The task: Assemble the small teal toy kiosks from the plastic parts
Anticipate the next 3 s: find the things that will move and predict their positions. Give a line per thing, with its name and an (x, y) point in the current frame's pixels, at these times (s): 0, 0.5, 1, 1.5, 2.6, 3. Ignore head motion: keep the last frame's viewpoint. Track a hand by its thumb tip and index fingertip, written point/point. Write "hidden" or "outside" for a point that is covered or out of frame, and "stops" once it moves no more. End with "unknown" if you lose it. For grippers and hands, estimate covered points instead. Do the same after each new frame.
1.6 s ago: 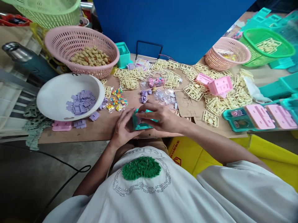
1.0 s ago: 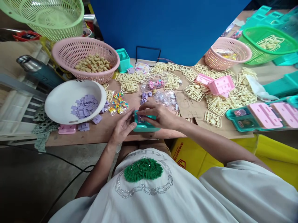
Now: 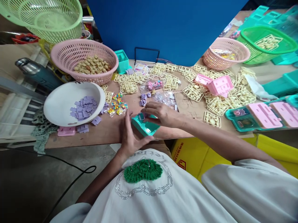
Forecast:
right hand: (144, 119)/(141, 115) (142, 114)/(138, 111) (138, 116)/(137, 115) (138, 116)/(139, 115) (139, 118)/(135, 110) (142, 116)/(137, 111)

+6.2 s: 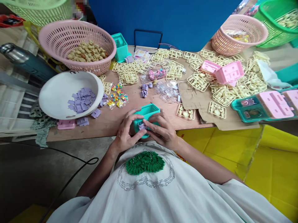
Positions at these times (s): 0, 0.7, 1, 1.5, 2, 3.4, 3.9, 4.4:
teal toy kiosk body: (147, 118) (149, 118) (149, 118) (148, 118) (144, 114) (146, 111) (143, 109) hidden
small purple plastic panel: (142, 126) (141, 120) (141, 120) (140, 119) (138, 114) (140, 109) (136, 107) hidden
left hand: (144, 130)/(143, 118) (136, 120)/(141, 111) (137, 120)/(141, 111) (138, 119)/(141, 111) (133, 113)/(136, 105) (146, 119)/(133, 103) (143, 118)/(129, 101) unknown
right hand: (146, 131)/(141, 120) (144, 124)/(150, 98) (145, 122)/(153, 96) (142, 120)/(149, 99) (143, 112)/(148, 97) (169, 46)/(169, 47) (158, 74)/(156, 71) (150, 74)/(152, 74)

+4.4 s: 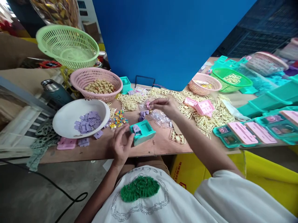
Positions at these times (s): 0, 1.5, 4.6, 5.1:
small purple plastic panel: hidden (139, 129) (134, 134) (134, 134)
small pink plastic sign: (148, 104) (143, 130) (134, 131) (134, 131)
right hand: (149, 105)/(150, 104) (145, 128)/(147, 132) (99, 93)/(100, 91) unknown

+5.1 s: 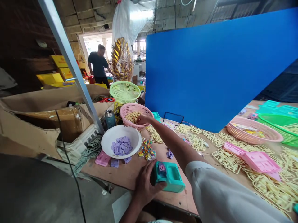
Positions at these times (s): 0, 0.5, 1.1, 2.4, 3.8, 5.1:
teal toy kiosk body: (169, 176) (168, 177) (176, 181) (172, 179) (177, 179) (179, 178)
small purple plastic panel: (162, 171) (162, 171) (167, 174) hidden hidden hidden
small pink plastic sign: (162, 167) (161, 167) (167, 170) hidden hidden hidden
clear plastic window piece: hidden hidden hidden hidden (211, 165) (187, 180)
left hand: (166, 185)/(156, 160) (164, 184)/(155, 159) (170, 176)/(167, 163) (171, 166)/(172, 168) (172, 171)/(174, 176) (178, 186)/(180, 171)

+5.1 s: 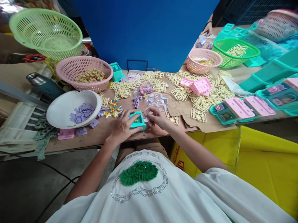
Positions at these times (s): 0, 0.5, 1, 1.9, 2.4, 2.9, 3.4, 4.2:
small purple plastic panel: hidden hidden hidden (127, 122) (130, 131) stops
small pink plastic sign: hidden hidden hidden (127, 119) (130, 129) stops
clear plastic window piece: (146, 120) (146, 120) (146, 119) (138, 119) hidden hidden hidden hidden
small packet of colorful toy parts: hidden hidden hidden hidden hidden hidden (129, 110) (132, 121)
left hand: (140, 126)/(141, 115) (141, 126)/(144, 115) (141, 127)/(140, 110) (137, 130)/(122, 114) (133, 132)/(123, 113) (114, 112)/(115, 113) (126, 114)/(126, 110) (122, 102)/(120, 99)
right hand: (142, 113)/(146, 115) (141, 114)/(147, 116) (141, 114)/(146, 116) (141, 120)/(139, 109) (142, 128)/(140, 120) (144, 122)/(139, 114) (126, 107)/(126, 108) (138, 104)/(134, 100)

